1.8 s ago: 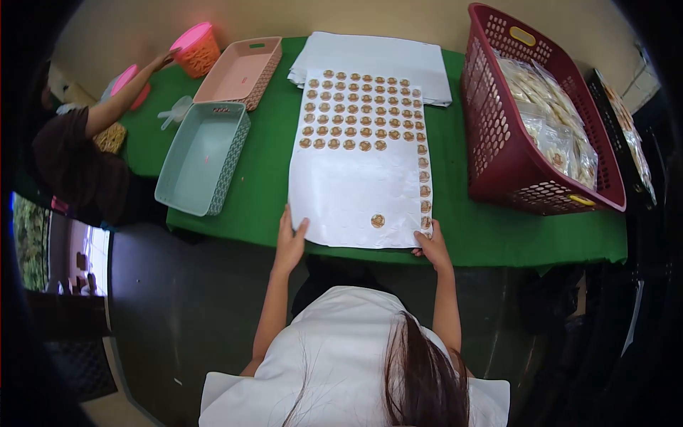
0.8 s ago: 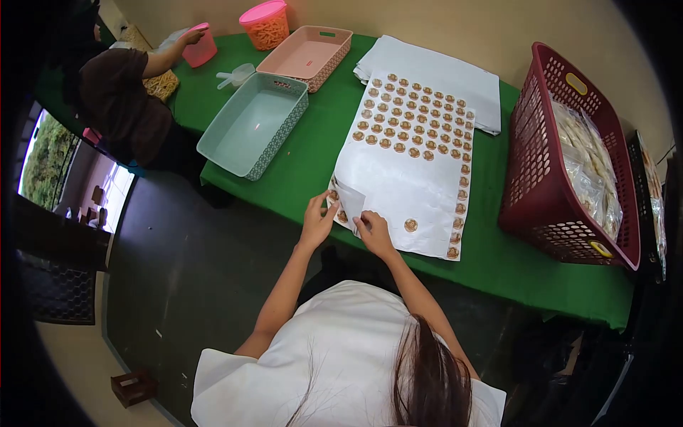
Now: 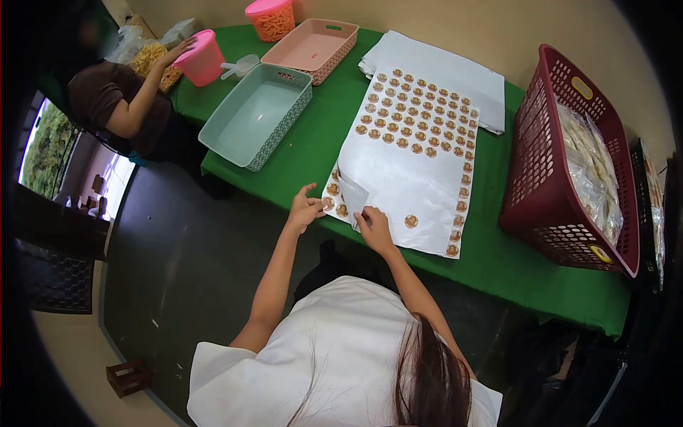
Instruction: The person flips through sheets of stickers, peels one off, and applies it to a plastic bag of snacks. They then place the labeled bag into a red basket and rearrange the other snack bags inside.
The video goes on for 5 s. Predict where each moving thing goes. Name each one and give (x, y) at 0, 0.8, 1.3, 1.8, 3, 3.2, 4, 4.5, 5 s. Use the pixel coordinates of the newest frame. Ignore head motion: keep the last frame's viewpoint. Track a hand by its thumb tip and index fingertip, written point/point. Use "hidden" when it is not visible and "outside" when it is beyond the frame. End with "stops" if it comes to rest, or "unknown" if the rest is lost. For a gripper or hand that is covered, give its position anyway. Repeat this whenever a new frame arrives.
round brown sticker: (328, 203) (327, 204) (327, 204) (328, 204) (327, 206) (326, 205) (325, 202) (316, 161) (373, 143)
left hand: (326, 203)/(315, 185) (327, 205)/(324, 198) (326, 206)/(316, 193) (319, 204)/(313, 196) (330, 204)/(316, 193) (325, 205)/(317, 194) (321, 203)/(321, 199) (319, 171)/(318, 173) (368, 163)/(373, 156)
right hand: (356, 215)/(363, 219) (358, 215)/(365, 219) (358, 216)/(365, 220) (358, 217)/(365, 221) (356, 217)/(364, 221) (356, 218)/(361, 220) (352, 217)/(357, 216) (338, 219)/(343, 207) (378, 167)/(377, 167)

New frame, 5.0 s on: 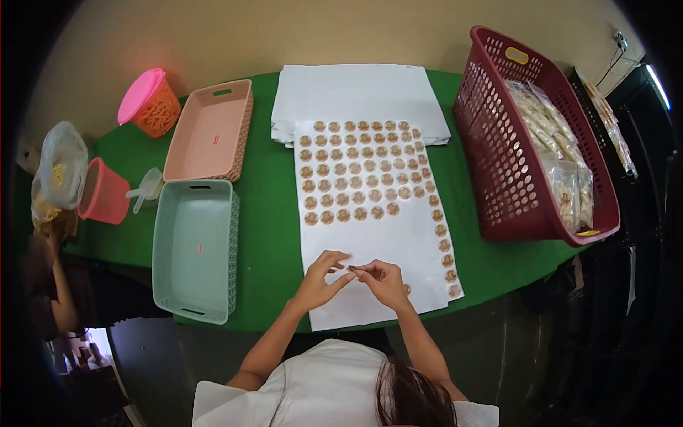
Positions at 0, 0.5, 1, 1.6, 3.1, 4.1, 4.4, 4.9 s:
half-used sticker sheet: (365, 219) (365, 219) (365, 219) (365, 219) (374, 234) (373, 243) (369, 241) (367, 240)
full sticker sheet: (438, 216) (438, 216) (438, 216) (438, 216) (438, 216) (409, 270) (418, 264) (395, 229)
round brown sticker: (352, 269) (446, 143) (439, 131) stops
left hand: (351, 278)/(350, 267) (351, 271)/(344, 263) (346, 295)/(338, 290) (348, 297)/(341, 291) (366, 337)/(366, 309) (359, 319)/(368, 313) (364, 318)/(367, 311) (354, 297)/(346, 295)
right hand: (359, 272)/(357, 270) (449, 146)/(447, 145) (440, 132)/(446, 129) (437, 136)/(437, 131) (443, 301)/(452, 295) (399, 313)/(392, 319) (408, 306)/(398, 312) (387, 325)/(385, 323)

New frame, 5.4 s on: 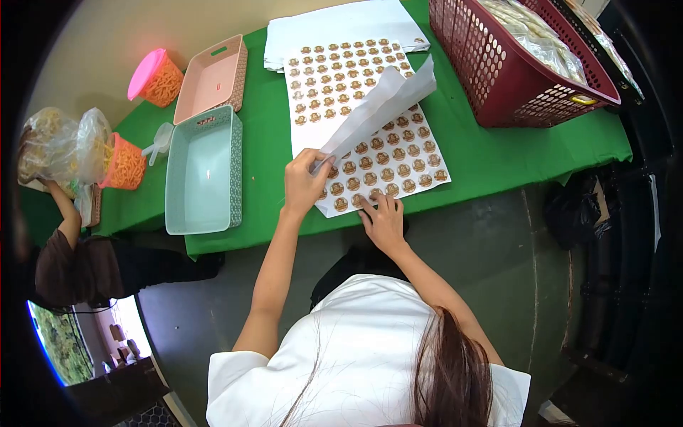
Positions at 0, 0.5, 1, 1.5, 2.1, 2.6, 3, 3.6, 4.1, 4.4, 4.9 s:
half-used sticker sheet: (339, 110) (337, 113) (355, 119) (353, 117) (368, 124) (398, 87) stops
full sticker sheet: (379, 112) (380, 119) (433, 123) (431, 114) (431, 114) (431, 114) (431, 114) (431, 114) hidden hidden hidden
clear bag of white snacks: hidden hidden hidden hidden (509, 16) (509, 16) (509, 16) (509, 16) (509, 16) (515, 18) outside
clear bag of white snacks: hidden hidden hidden hidden hidden hidden hidden hidden outside (539, 0) (518, 11)
left hand: (330, 160)/(324, 160) (330, 167)/(325, 166) (361, 220)/(360, 209) (368, 214)/(363, 193) (326, 203)/(307, 191) (348, 170)/(320, 154) (507, 91)/(509, 64) (519, 110)/(532, 94) (557, 23)/(567, 20) (533, 26)/(534, 22) (508, 29)/(503, 18)
right hand: (363, 214)/(364, 200) (365, 213)/(365, 195) (377, 223)/(377, 210) (393, 156)/(393, 145) (408, 138)/(405, 121) (553, 134)/(537, 117) (534, 46)/(535, 38) (531, 47)/(533, 50) (534, 26)/(510, 8) (523, 19)/(511, 14) outside

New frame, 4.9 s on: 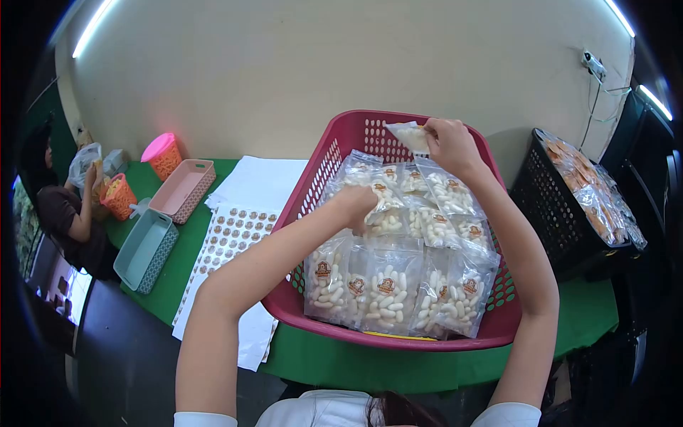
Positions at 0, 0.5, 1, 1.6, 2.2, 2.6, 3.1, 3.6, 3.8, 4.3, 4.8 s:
clear bag of white snacks: (411, 137) (406, 141) (417, 163) (419, 159) (421, 214) (422, 214) (413, 209) stops
clear bag of white snacks: (450, 190) (450, 190) (450, 190) (450, 190) (450, 190) (450, 190) (450, 190) (448, 187) (454, 164) (393, 109) (360, 168)
clear bag of white snacks: (384, 201) (382, 195) (385, 196) (388, 211) (383, 216) (383, 209) (383, 204) stops
left hand: (358, 228)/(360, 212) (375, 220)/(381, 212) (391, 220)/(379, 215) (376, 182)/(384, 179) (395, 227)/(403, 212) (392, 245)/(396, 214) (387, 237)/(394, 225) (404, 241)/(428, 220) (404, 248)/(418, 229) (405, 253)/(413, 214) unknown
right hand: (431, 134)/(429, 132) (426, 136)/(424, 135) (440, 173)/(439, 171) (443, 177)/(442, 172) (441, 215)/(431, 197) (445, 215)/(444, 207) (436, 234)/(425, 226) (464, 213)/(453, 196) (475, 180)/(469, 170) (431, 126)/(416, 105) (359, 189)/(355, 182)

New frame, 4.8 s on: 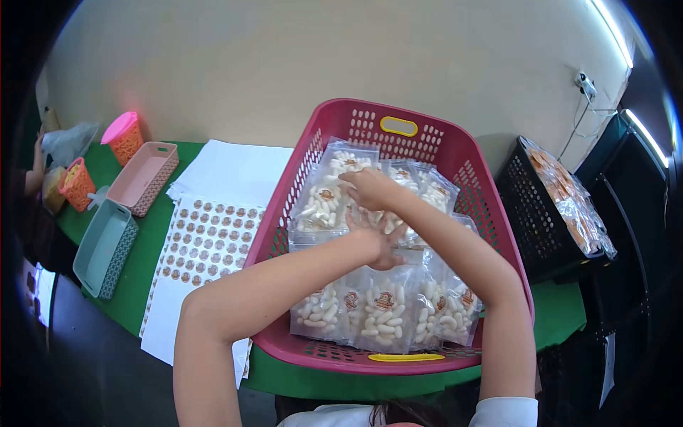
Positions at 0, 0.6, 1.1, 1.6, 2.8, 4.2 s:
clear bag of white snacks: (435, 194) (441, 196) (450, 229) stops
right hand: (350, 190)/(345, 180) (459, 202)/(446, 192) (458, 199)/(447, 189) (430, 194)/(423, 180) (365, 259)/(357, 241) (387, 287)/(360, 276)

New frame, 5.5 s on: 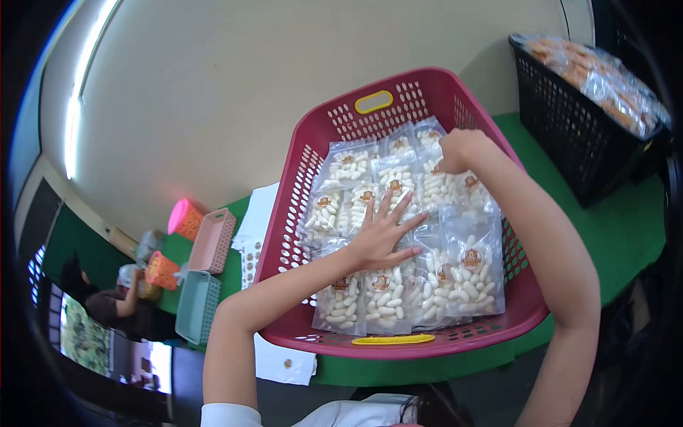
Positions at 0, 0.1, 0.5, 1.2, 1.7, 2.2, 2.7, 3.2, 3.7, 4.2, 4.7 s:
left hand: (418, 252)/(423, 216) (420, 253)/(425, 216) (419, 250)/(425, 216) (379, 171)/(374, 159) (461, 156)/(438, 139) (459, 160)/(434, 144) (461, 154)/(435, 139) (375, 167)/(347, 157) (361, 147)/(338, 140) (341, 289)/(355, 218) (374, 283)/(400, 193)
right hand: (449, 170)/(449, 153) (452, 170)/(450, 151) (460, 161)/(457, 148) (491, 159)/(482, 124) (482, 151)/(479, 125) (487, 150)/(483, 126) (491, 152)/(485, 133) (498, 149)/(477, 119) (499, 152)/(482, 123) (499, 142)/(478, 120) unknown

